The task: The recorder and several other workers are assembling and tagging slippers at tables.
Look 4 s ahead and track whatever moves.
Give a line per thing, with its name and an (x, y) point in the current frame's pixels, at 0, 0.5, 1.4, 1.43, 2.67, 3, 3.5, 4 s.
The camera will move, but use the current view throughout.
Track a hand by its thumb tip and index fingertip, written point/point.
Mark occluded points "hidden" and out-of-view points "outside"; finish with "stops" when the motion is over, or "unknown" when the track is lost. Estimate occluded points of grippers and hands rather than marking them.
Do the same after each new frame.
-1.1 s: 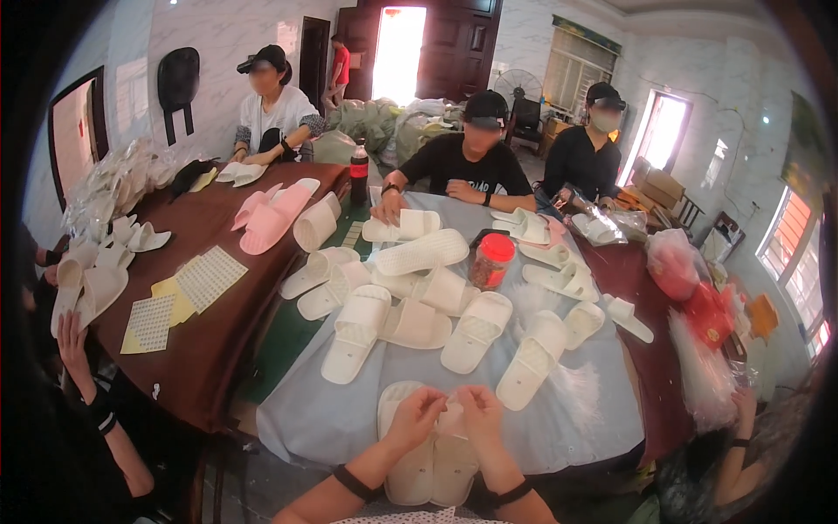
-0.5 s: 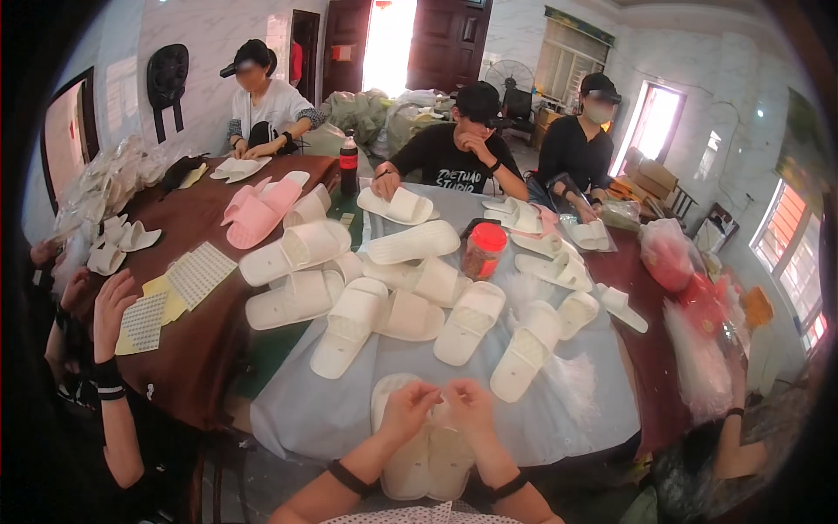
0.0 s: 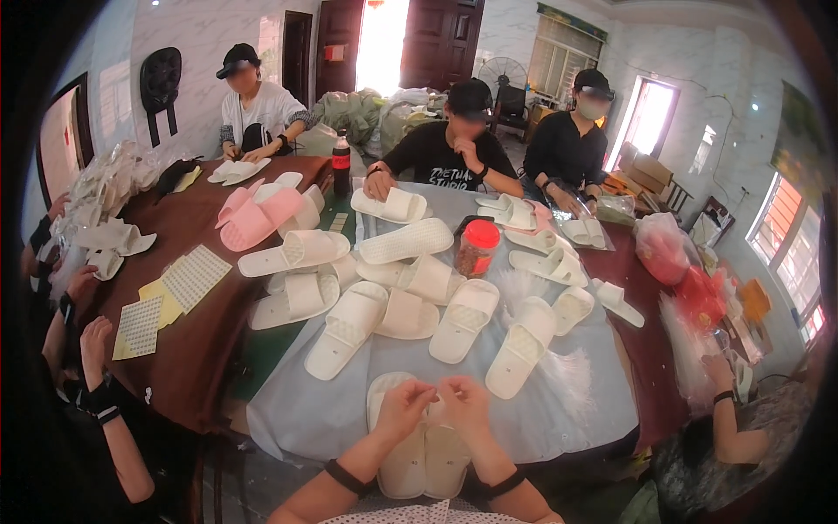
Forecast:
pair of white slippers: (420, 441) (420, 441) (420, 441) (420, 441) (426, 423) (538, 396) (630, 366) (630, 366)
left hand: (431, 393)/(432, 392) (431, 394)/(432, 392) (429, 392)/(431, 391) (429, 392)/(431, 391) (344, 407)/(347, 418) (337, 409)/(344, 418) (378, 429)/(379, 436) (380, 412)/(383, 422)
right hand: (442, 383)/(442, 383) (438, 384)/(437, 383) (442, 384)/(443, 383) (444, 383)/(445, 382) (417, 427)/(434, 420) (552, 397)/(556, 388) (584, 366)/(589, 358) (465, 334)/(488, 310)

